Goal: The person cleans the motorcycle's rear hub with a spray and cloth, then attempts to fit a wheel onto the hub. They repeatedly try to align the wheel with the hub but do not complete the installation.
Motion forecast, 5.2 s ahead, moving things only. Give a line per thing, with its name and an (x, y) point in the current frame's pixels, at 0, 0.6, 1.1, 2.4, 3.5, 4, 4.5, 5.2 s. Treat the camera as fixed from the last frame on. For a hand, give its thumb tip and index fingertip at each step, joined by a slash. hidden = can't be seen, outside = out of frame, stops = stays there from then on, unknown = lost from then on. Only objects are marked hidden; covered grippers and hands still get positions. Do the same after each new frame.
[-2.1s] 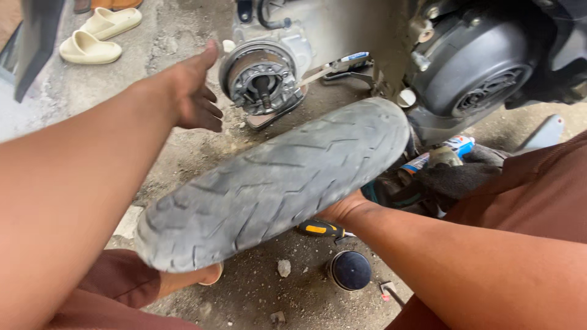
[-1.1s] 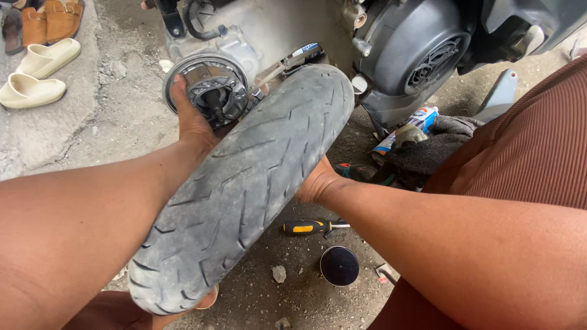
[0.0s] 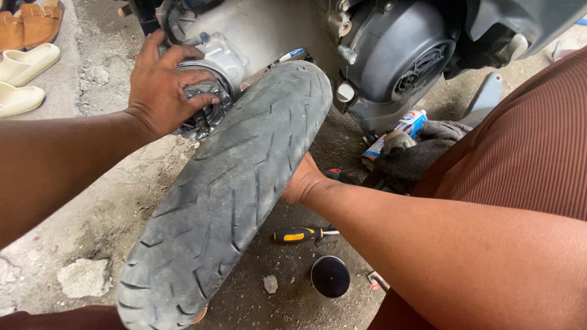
motorcycle wheel with black rim and tire: (225, 192) (219, 188) (212, 185) (219, 172) (223, 174) (223, 181) (223, 183) (227, 185)
left hand: (211, 106)/(205, 82) (202, 106)/(195, 74) (206, 101)/(189, 79) (196, 93)/(208, 78) (148, 76)/(164, 97) (142, 71)/(166, 84) (129, 79)/(158, 84) (127, 77)/(179, 82)
right hand: (251, 184)/(246, 154) (247, 177)/(246, 150) (240, 175)/(248, 145) (244, 174)/(252, 144) (244, 182)/(252, 148) (246, 189)/(251, 156) stops

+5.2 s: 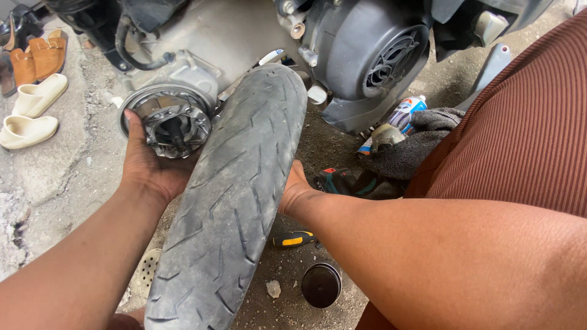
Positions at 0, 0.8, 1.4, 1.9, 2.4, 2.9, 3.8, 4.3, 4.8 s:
motorcycle wheel with black rim and tire: (229, 197) (260, 196) (253, 196) (278, 180) (275, 178) (258, 182) (224, 178) (189, 154) (170, 151)
left hand: (121, 114)/(173, 107) (170, 193)/(180, 199) (208, 226)/(226, 236) (249, 209)/(253, 201) (237, 201)/(241, 196) (207, 207)/(214, 205) (142, 169)/(171, 147) (158, 188)/(188, 163) (155, 177)/(181, 163)
right hand: (247, 197)/(251, 164) (246, 189)/(245, 169) (253, 179)/(259, 169) (272, 150)/(281, 151) (266, 147)/(271, 146) (254, 171)/(256, 161) (238, 157)/(237, 140) (227, 158)/(233, 148) (168, 125)/(193, 116)

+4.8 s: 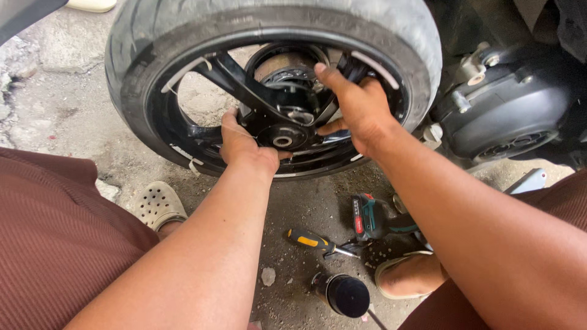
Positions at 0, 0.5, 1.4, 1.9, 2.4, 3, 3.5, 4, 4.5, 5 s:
motorcycle wheel with black rim and tire: (273, 92) (272, 95) (270, 94) (276, 87) (272, 88) (267, 89) (265, 82) (272, 86) (281, 86) (293, 86)
left hand: (234, 106)/(254, 107) (235, 111)/(259, 105) (229, 110)/(256, 102) (231, 104)/(253, 101) (227, 104)/(248, 107) (229, 98)/(243, 119) (226, 112)/(251, 109) (230, 94)/(247, 108) (234, 95)/(242, 118) (261, 83)/(235, 96)
right hand: (323, 70)/(326, 76) (312, 62)/(321, 55) (302, 55)/(311, 51) (306, 44)/(333, 44) (308, 57)/(332, 47) (313, 63)/(332, 50) (296, 58)/(315, 41) (326, 62)/(344, 50) (327, 57)/(334, 59) (352, 81)/(342, 93)

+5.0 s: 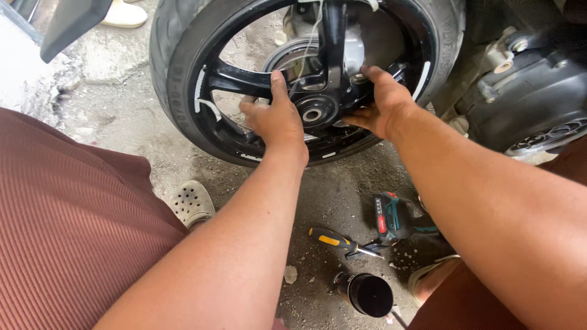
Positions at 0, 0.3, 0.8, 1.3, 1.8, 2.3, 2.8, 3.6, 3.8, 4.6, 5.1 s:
motorcycle wheel with black rim and tire: (307, 77) (297, 74) (324, 74) (308, 74) (305, 67) (299, 66) (299, 75) (297, 78) (289, 75) (286, 73) (291, 73)
left hand: (277, 72)/(251, 90) (239, 129)/(262, 123) (251, 116)/(277, 112) (247, 126)/(274, 119) (250, 132)/(275, 123) (252, 117)/(279, 108) (245, 109)/(273, 101) (251, 54)/(244, 67) (255, 52)/(254, 60) (235, 56)/(252, 61) (236, 56)/(255, 61)

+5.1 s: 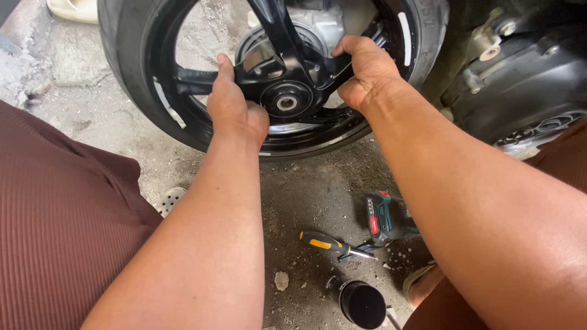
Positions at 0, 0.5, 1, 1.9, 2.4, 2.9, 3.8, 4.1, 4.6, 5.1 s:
motorcycle wheel with black rim and tire: (275, 70) (269, 67) (271, 70) (266, 65) (277, 63) (277, 61) (273, 61) (275, 57) (279, 69) (258, 98)
left hand: (216, 53)/(238, 58) (234, 58)/(243, 80) (236, 58)/(253, 67) (229, 47)/(222, 79) (235, 48)/(223, 60) (234, 47)/(227, 55) (221, 54)/(241, 68) (236, 78)/(251, 86) (218, 72)/(237, 72) (210, 121)/(225, 115)
right hand: (335, 52)/(341, 51) (320, 75)/(332, 105) (287, 87)/(303, 33) (340, 40)/(349, 66) (331, 61)/(333, 73) (331, 56)/(329, 73) (327, 47)/(334, 55) (348, 5)/(344, 18) (345, 44)/(346, 50) (321, 102)/(319, 97)

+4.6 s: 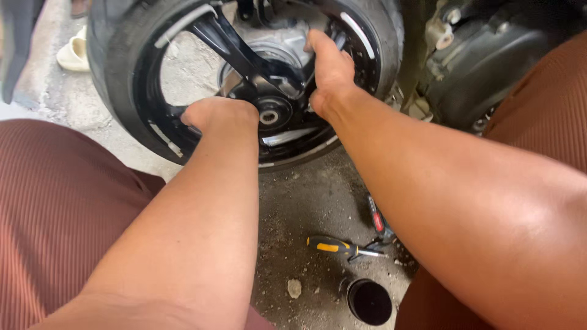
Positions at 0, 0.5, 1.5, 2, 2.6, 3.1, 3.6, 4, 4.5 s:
motorcycle wheel with black rim and tire: (252, 79) (237, 110) (187, 216) (182, 226) (185, 227) (189, 214) (186, 217) (189, 225) (194, 232)
left hand: (195, 91)/(215, 88) (197, 139)/(212, 130) (113, 131)/(78, 169) (110, 148)/(98, 177) (92, 158)/(93, 182) (106, 132)/(86, 166) (92, 138)/(46, 171) (102, 160)/(44, 185) (111, 166)/(43, 183)
right hand: (308, 45)/(314, 50) (294, 105)/(295, 100) (291, 165)/(291, 173) (269, 193)/(265, 197) (266, 199)/(263, 203) (260, 208)/(256, 208) (272, 173)/(269, 178) (304, 113)/(300, 114) (303, 74)/(310, 82)

